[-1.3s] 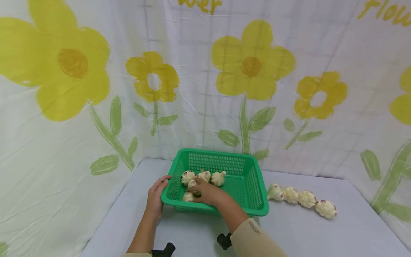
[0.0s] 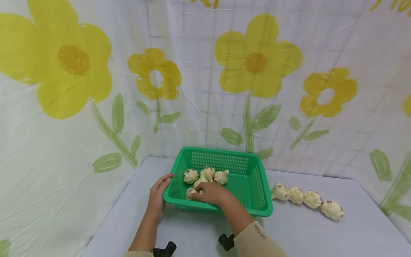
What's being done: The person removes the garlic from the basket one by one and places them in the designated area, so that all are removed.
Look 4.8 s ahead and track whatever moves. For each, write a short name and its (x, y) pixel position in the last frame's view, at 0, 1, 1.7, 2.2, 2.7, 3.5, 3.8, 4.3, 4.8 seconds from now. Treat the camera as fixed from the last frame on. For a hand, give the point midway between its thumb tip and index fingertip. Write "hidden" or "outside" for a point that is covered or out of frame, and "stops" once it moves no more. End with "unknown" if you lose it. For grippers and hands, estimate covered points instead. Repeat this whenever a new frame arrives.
purple-marked garlic bulb: hidden (205, 189) (227, 186) (236, 185) (268, 180) (279, 195) (278, 199) (277, 203) (277, 208)
right hand: (189, 194) (199, 187) (221, 185) (230, 185) (260, 179) (270, 195) (267, 200) (267, 206) (269, 207)

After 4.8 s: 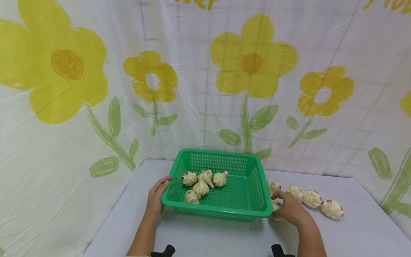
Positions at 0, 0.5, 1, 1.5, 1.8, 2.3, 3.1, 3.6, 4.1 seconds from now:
right hand: (268, 207) (268, 204) (271, 197) (261, 179) (234, 186) (210, 190) (195, 193) (188, 192) (190, 193)

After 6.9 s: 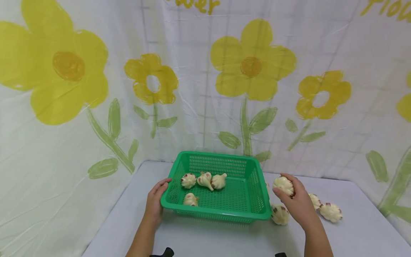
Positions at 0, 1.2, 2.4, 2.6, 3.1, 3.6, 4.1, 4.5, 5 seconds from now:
cream garlic bulb: (283, 186) (287, 204) (285, 219) (284, 221) (284, 223) stops
right hand: (275, 179) (279, 200) (276, 216) (275, 219) (275, 220) (275, 220) (275, 218) (276, 215) (270, 191)

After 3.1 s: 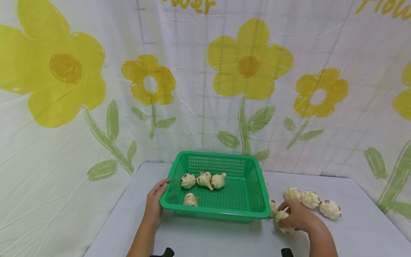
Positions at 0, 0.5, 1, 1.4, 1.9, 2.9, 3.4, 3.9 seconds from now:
right hand: (275, 218) (275, 218) (275, 216) (275, 213) (269, 190) (229, 198) (211, 194) (201, 199)

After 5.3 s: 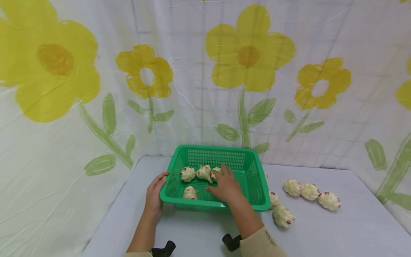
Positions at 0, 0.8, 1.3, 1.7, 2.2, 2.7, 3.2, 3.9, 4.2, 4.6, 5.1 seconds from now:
purple-streaked garlic bulb: (216, 173) (215, 175) (216, 174) (216, 174) (214, 177) (212, 180) (212, 187) (209, 193) (209, 188) (209, 179) (218, 173)
right hand: (207, 180) (207, 178) (206, 180) (208, 178) (207, 178) (200, 184) (202, 188) (203, 193) (202, 187) (204, 178) (216, 173)

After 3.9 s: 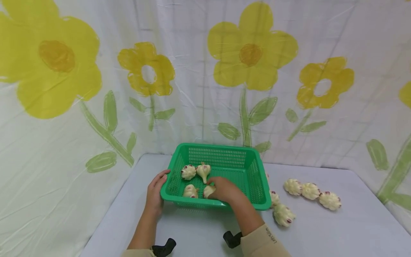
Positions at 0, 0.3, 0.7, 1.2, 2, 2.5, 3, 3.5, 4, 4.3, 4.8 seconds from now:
purple-streaked garlic bulb: (210, 191) (209, 186) (210, 177) (219, 172) (245, 175) (282, 173) (285, 179) (280, 186) stops
right hand: (203, 191) (203, 185) (205, 177) (217, 172) (239, 173) (275, 168) (278, 175) (273, 184) stops

